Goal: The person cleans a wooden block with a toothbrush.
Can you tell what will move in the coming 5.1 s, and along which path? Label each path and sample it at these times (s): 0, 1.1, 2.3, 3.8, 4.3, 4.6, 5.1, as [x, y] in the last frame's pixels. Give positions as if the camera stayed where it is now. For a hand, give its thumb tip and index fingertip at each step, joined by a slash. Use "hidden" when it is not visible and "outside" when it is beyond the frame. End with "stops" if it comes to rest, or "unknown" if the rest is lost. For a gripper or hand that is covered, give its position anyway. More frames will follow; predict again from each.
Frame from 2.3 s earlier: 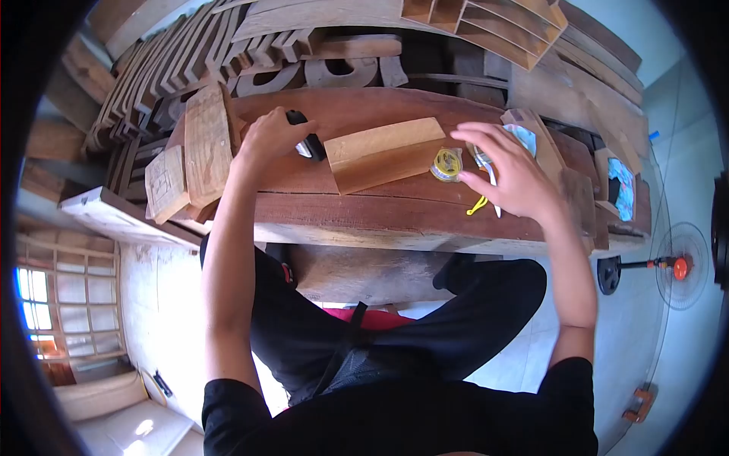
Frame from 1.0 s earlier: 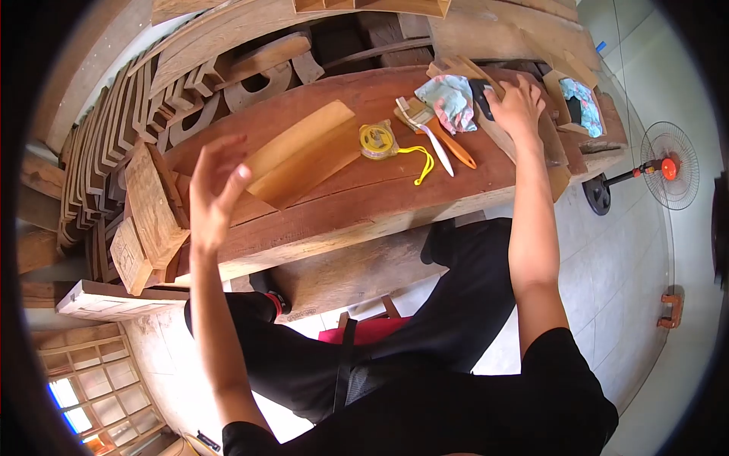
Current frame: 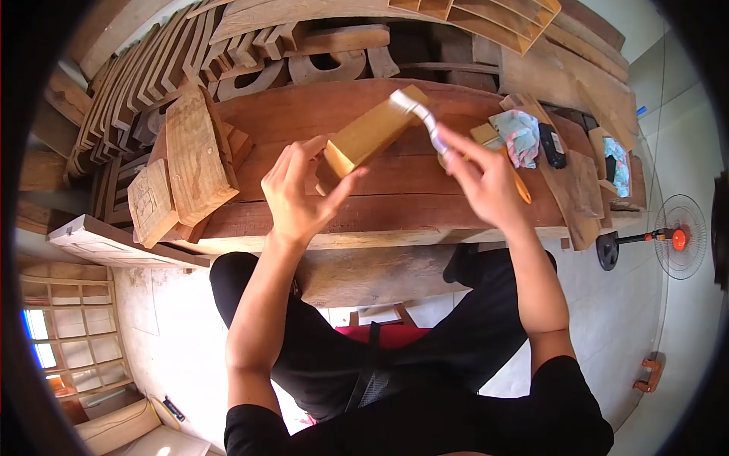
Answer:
wooden block: [371, 133] [372, 170] [380, 173] [394, 175] stops
white and lilac toothbrush: [428, 121] [433, 147] [443, 135] [392, 146] [389, 144] [386, 156] [389, 161]
left hand: [359, 169]/[325, 139] [323, 132]/[314, 125] [345, 215]/[341, 143] [364, 222]/[340, 115] [363, 221]/[340, 120] stops
right hand: [445, 160]/[437, 132] [450, 180]/[442, 152] [450, 145]/[441, 134] [405, 155]/[398, 144] [403, 153]/[393, 143] [401, 168]/[390, 155] [406, 173]/[395, 161]

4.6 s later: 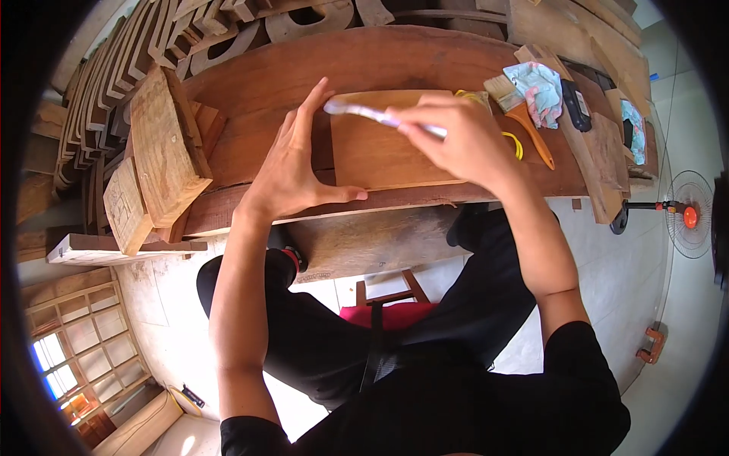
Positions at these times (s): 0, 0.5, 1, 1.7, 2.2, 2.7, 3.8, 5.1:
left hand: [362, 193]/[321, 76] [363, 194]/[323, 80] [364, 195]/[318, 78] [365, 197]/[316, 77] [365, 202]/[319, 77] [363, 204]/[318, 82] [361, 199]/[326, 82] [306, 355]/[120, 224]
right hand: [405, 130]/[390, 115] [411, 137]/[397, 122] [396, 131]/[387, 118] [394, 130]/[385, 118] [399, 127]/[390, 117] [403, 118]/[391, 103] [408, 133]/[400, 122] [418, 123]/[407, 108]

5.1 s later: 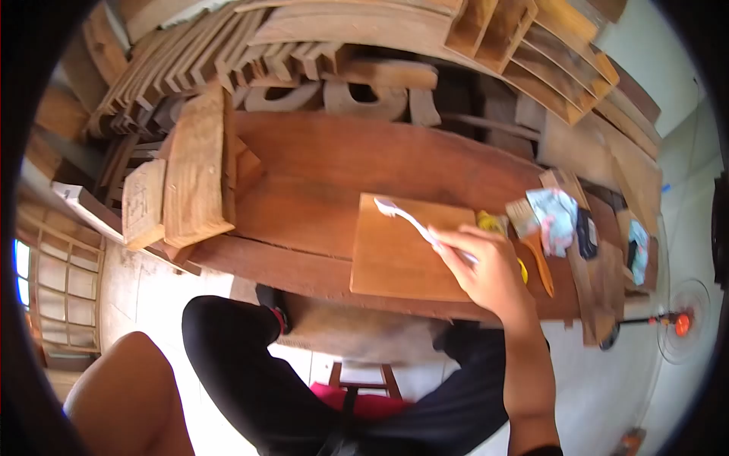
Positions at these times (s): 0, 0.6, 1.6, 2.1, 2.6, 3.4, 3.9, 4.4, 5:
white and lilac toothbrush: [424, 230] [423, 236] [404, 243] [425, 223] [425, 235] [438, 226] [443, 226] [451, 222] [408, 250]
left hand: [293, 426]/[283, 386] [362, 307]/[368, 185] [363, 299]/[361, 181] stops
right hand: [440, 239]/[434, 222] [439, 251]/[432, 238] [420, 256]/[416, 239] [437, 240]/[433, 227] [435, 250]/[429, 232] [447, 243]/[445, 227] [450, 239]/[448, 227] [457, 236]/[454, 223] [425, 266]/[421, 252]

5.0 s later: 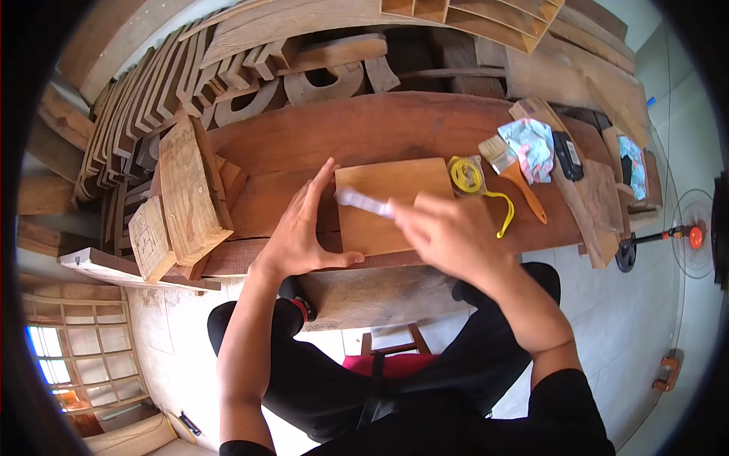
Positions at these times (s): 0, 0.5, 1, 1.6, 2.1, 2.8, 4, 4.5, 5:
white and lilac toothbrush: [385, 209] [385, 215] [398, 199] [383, 224] [388, 223] [419, 184] [396, 210] [405, 192] [403, 186]
right hand: [404, 220]/[397, 207] [404, 227]/[397, 217] [412, 217]/[404, 202] [405, 237]/[396, 222] [405, 235]/[399, 225] [430, 194]/[426, 186] [412, 223]/[406, 207] [417, 206]/[412, 195] [415, 203]/[409, 190]

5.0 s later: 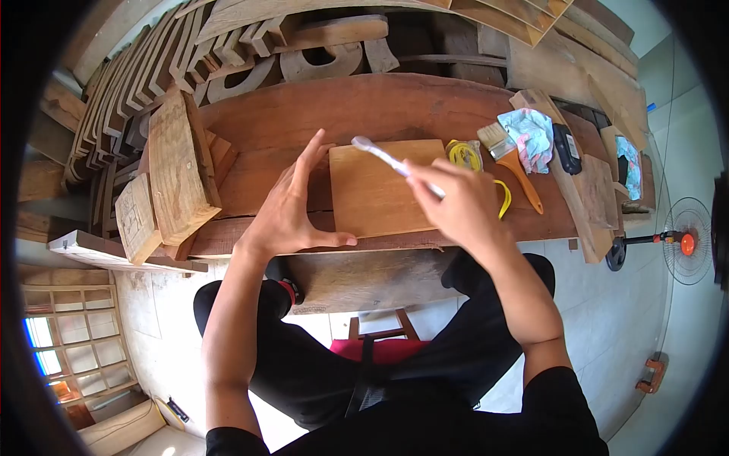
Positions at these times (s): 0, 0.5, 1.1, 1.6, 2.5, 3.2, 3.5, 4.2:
white and lilac toothbrush: [400, 166] [378, 169] [390, 185] [378, 205] [410, 174] [387, 202] [377, 210] [428, 161]
right hand: [412, 185]/[406, 170] [389, 184]/[384, 168] [409, 199]/[402, 185] [396, 217]/[391, 204] [420, 189]/[418, 173] [401, 216]/[400, 207] [396, 224]/[392, 214] [430, 181]/[432, 173]

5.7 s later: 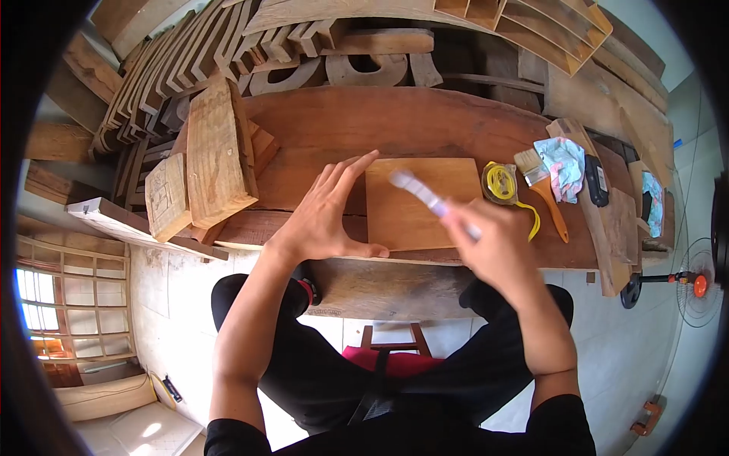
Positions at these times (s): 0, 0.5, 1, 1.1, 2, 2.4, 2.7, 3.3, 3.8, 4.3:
white and lilac toothbrush: [437, 205] [466, 175] [424, 208] [452, 185] [440, 200] [423, 216] [428, 210] [450, 188] [417, 213] [407, 201]
right hand: [449, 220]/[449, 209] [467, 192]/[467, 189] [438, 224]/[437, 211] [455, 201]/[456, 188] [449, 215]/[448, 205] [436, 228]/[436, 218] [442, 226]/[442, 213] [458, 203]/[461, 192] [431, 226]/[429, 214] [420, 216]/[420, 206]

